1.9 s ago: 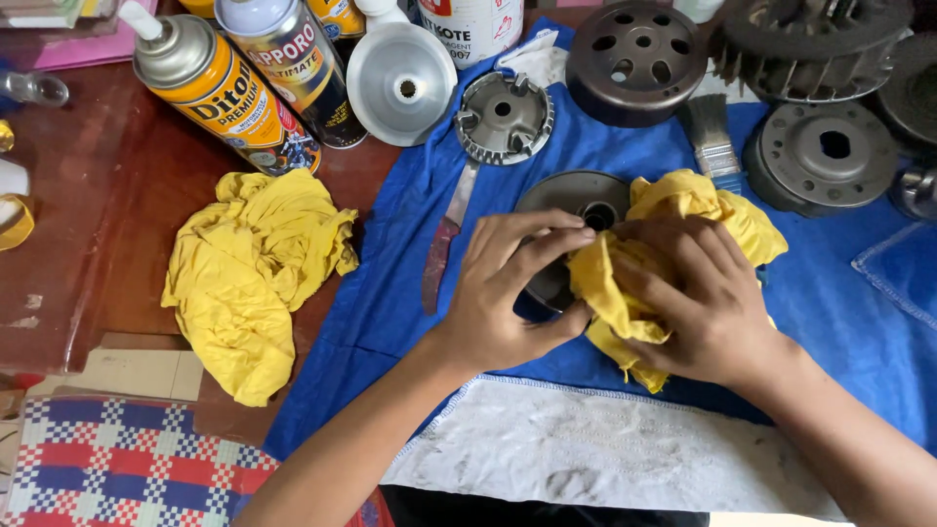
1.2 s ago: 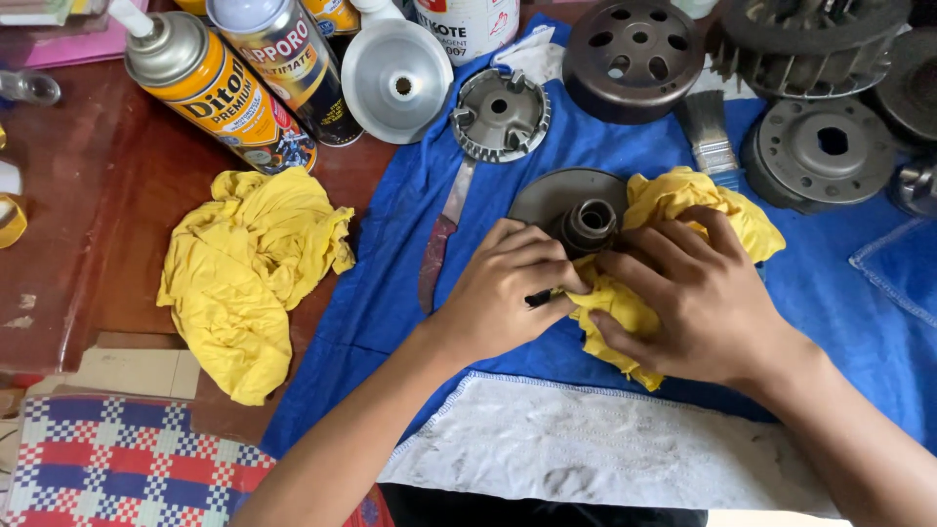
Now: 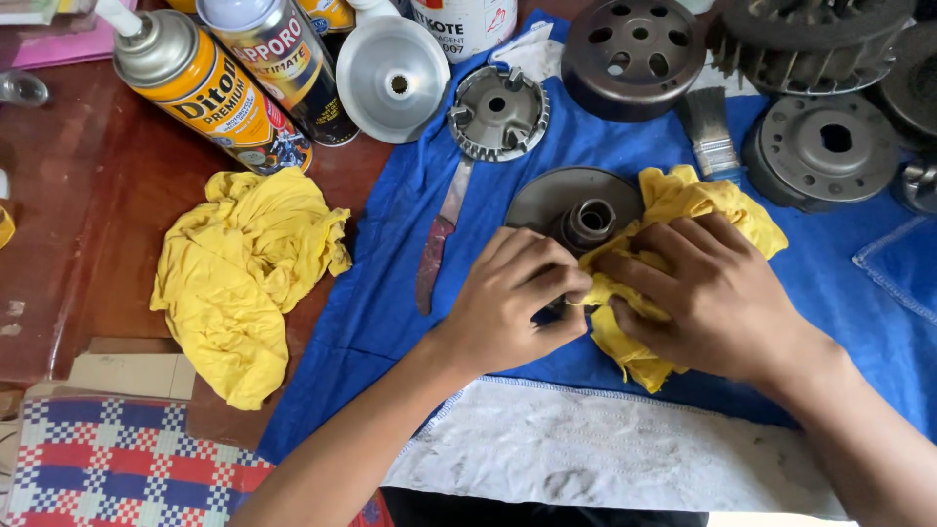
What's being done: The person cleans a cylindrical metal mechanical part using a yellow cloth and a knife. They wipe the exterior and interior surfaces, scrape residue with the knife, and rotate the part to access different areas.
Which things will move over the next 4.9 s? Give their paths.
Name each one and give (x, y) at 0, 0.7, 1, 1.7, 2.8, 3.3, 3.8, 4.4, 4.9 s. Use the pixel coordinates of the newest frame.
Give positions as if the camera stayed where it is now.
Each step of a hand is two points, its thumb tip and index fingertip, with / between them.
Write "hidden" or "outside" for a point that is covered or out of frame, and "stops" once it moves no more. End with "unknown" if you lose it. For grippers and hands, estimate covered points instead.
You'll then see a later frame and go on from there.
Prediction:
yellow cloth: (674, 256) (672, 253) (672, 266) (670, 272) (665, 265) (676, 263) (668, 272) (667, 282) (660, 281)
left hand: (578, 295)/(579, 292) (571, 287)/(571, 293) (579, 282)/(584, 255) (575, 272)/(573, 202) (569, 270)/(571, 201) (559, 271)/(555, 193) (564, 268)/(554, 197) (563, 267)/(561, 199) (550, 260)/(546, 199)
right hand: (620, 296)/(621, 267) (630, 297)/(619, 258) (683, 246)/(681, 199) (653, 252)/(630, 205) (585, 255)/(580, 230) (570, 209)/(615, 200) (566, 206)/(590, 191) (623, 206)/(615, 172) (625, 229)/(621, 193)

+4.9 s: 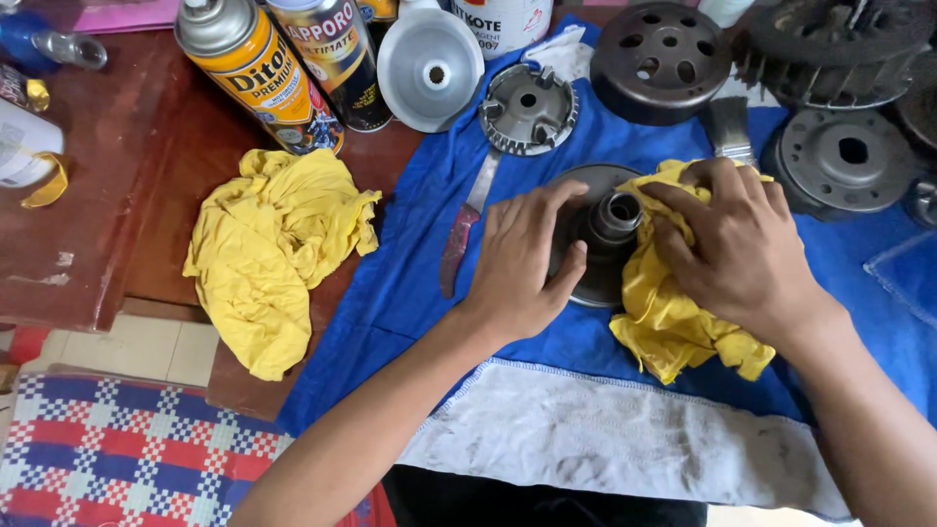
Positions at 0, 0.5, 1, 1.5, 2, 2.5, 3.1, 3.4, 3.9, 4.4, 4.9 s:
yellow cloth: (685, 275) (690, 266) (696, 245) (701, 258) (689, 258) (688, 237) (696, 242) (693, 254) (685, 241) stops
right hand: (654, 223)/(651, 188) (651, 276)/(663, 225) (646, 312)/(645, 253) (592, 309)/(577, 280) (549, 300)/(565, 253) (659, 300)/(641, 263) (617, 303)/(590, 257) (586, 320)/(581, 261) (655, 285)/(647, 245) (662, 265)/(659, 218) (662, 285)/(644, 236)

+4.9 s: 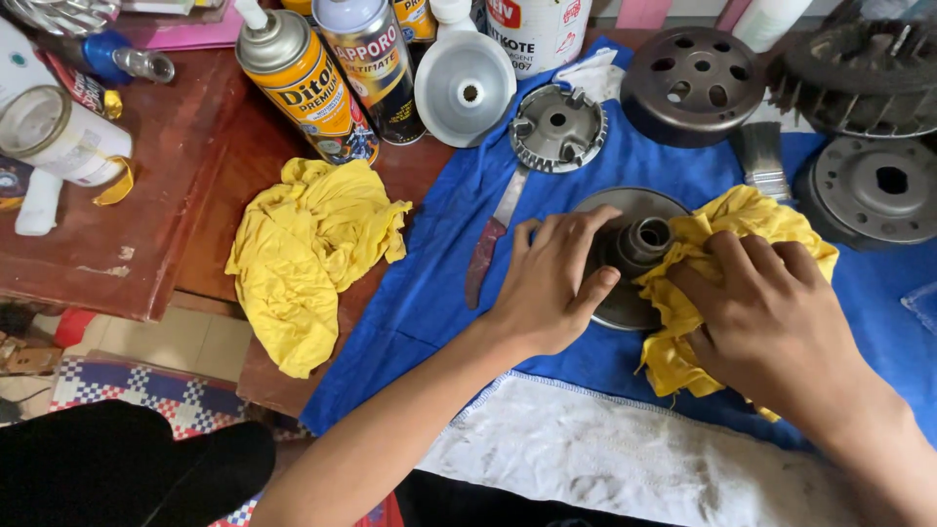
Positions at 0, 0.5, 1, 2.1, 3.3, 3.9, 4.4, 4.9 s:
right hand: (699, 310)/(682, 260) (666, 335)/(649, 273) (664, 348)/(642, 295) (681, 333)/(671, 269) (675, 332)/(676, 270) (659, 363)/(628, 292) (669, 343)/(654, 278) (690, 327)/(686, 266)

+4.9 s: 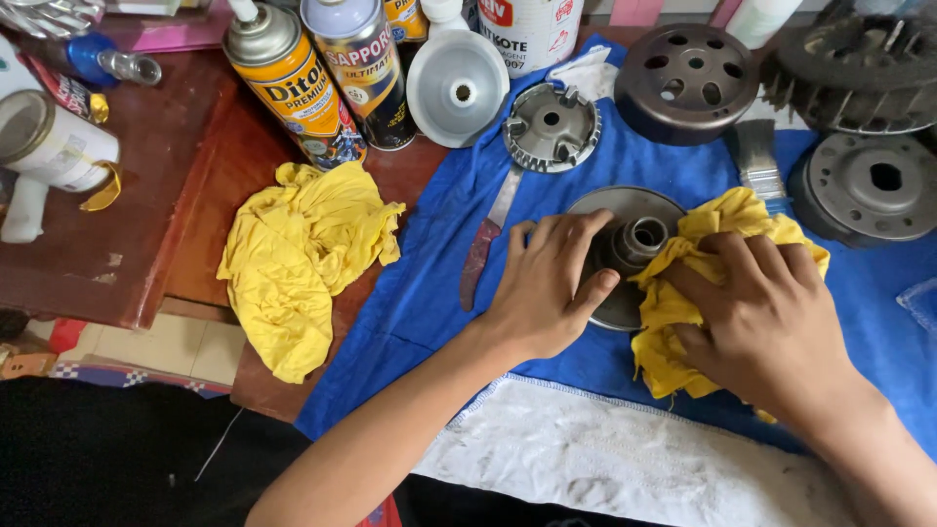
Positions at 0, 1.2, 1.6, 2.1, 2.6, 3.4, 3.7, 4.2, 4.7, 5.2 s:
yellow cloth: (710, 271) (735, 289) (725, 287) (746, 274) (736, 283) (736, 281) (743, 277) (741, 281) (739, 284) (744, 277)
left hand: (618, 279)/(606, 216) (474, 196)/(495, 119) (625, 279)/(604, 199) (617, 342)/(614, 192) (628, 339)/(620, 198) stops
right hand: (683, 325)/(679, 264) (705, 294)/(704, 232) (703, 295)/(709, 223) (668, 363)/(656, 292) (685, 305)/(691, 240) (705, 304)/(690, 236) (690, 331)/(680, 263) (704, 331)/(689, 259) (705, 328)/(693, 255) (693, 342)/(676, 272)

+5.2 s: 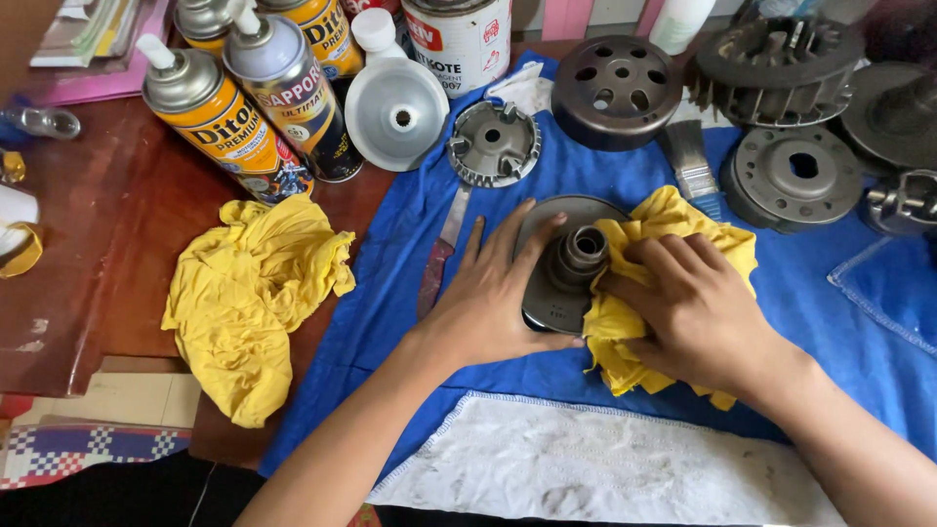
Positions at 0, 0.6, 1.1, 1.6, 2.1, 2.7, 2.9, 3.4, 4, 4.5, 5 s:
silver conical metal disc: (397, 114) (397, 114) (397, 114) (397, 114) (397, 114) (397, 114) (397, 114) (401, 117) (420, 122) (393, 117) (398, 117)
left hand: (571, 345)/(550, 214) (574, 345)/(548, 214) (570, 346)/(550, 214) (560, 345)/(553, 216) (572, 347)/(549, 211) (570, 323)/(546, 200) (456, 195)/(414, 149) (391, 163)/(371, 143) (404, 170)/(390, 152) (384, 170)/(372, 151) (518, 250)/(513, 204)
right hand: (630, 341)/(605, 276) (645, 312)/(625, 249) (630, 340)/(606, 275) (614, 372)/(581, 306) (634, 318)/(620, 247) (636, 336)/(618, 269) (635, 338)/(618, 275) (626, 331)/(611, 273) (621, 353)/(594, 289) (620, 350)/(596, 287) (627, 315)/(615, 251)

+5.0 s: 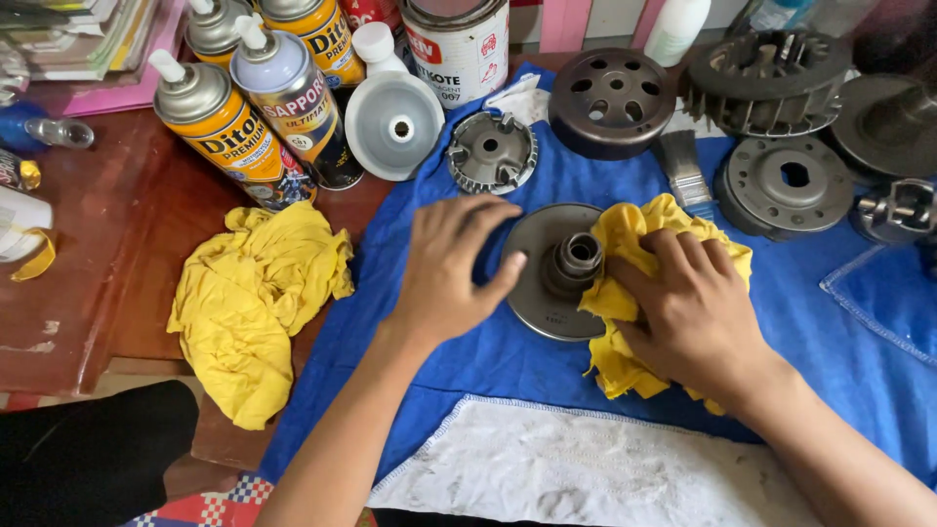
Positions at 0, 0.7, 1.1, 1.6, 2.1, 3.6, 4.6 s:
yellow cloth: (659, 285) (661, 282) (664, 283) (658, 293) (653, 289) (678, 287) (669, 294)
left hand: (515, 253)/(510, 208) (551, 289)/(549, 245) (548, 287)/(553, 244) (549, 288)/(551, 244) (551, 289)/(552, 242) (549, 283)/(527, 213) (538, 255)/(542, 263)
right hand: (623, 317)/(611, 255) (625, 324)/(620, 264) (623, 358)/(591, 292) (632, 313)/(613, 228) (611, 310)/(635, 236) (611, 370)/(591, 312) (639, 280)/(636, 215)

